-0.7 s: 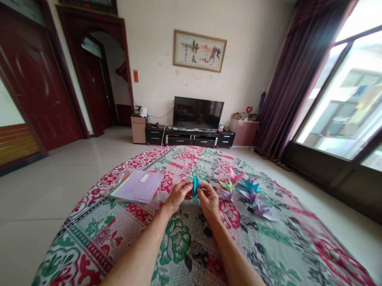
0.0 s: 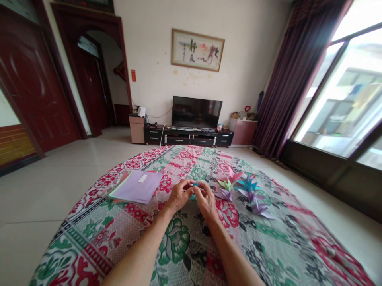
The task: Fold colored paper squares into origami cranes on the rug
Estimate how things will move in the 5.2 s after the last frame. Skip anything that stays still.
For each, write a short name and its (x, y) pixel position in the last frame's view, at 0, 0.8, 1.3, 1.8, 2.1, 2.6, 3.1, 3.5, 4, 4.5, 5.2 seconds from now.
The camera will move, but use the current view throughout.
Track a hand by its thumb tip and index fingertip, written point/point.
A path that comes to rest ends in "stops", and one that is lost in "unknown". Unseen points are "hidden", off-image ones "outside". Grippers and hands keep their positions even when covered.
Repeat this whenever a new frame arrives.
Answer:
left hand: (194, 189)/(196, 183) (195, 189)/(194, 183) (192, 187)/(194, 185) (188, 184)/(189, 176) (193, 188)/(194, 185) (190, 188)/(193, 187) (190, 187)/(192, 188) stops
right hand: (196, 187)/(195, 185) (197, 188)/(193, 187) (196, 190)/(194, 188) (194, 190)/(193, 187) (195, 189)/(194, 187) (194, 189)/(193, 188) (194, 190)/(192, 190) stops

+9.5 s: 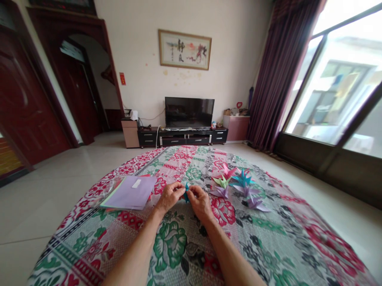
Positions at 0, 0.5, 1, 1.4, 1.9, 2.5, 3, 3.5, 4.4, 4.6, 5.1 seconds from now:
left hand: (185, 189)/(186, 191) (185, 189)/(186, 190) (185, 189)/(187, 184) (185, 189)/(189, 181) (184, 188)/(188, 186) (186, 188)/(190, 187) stops

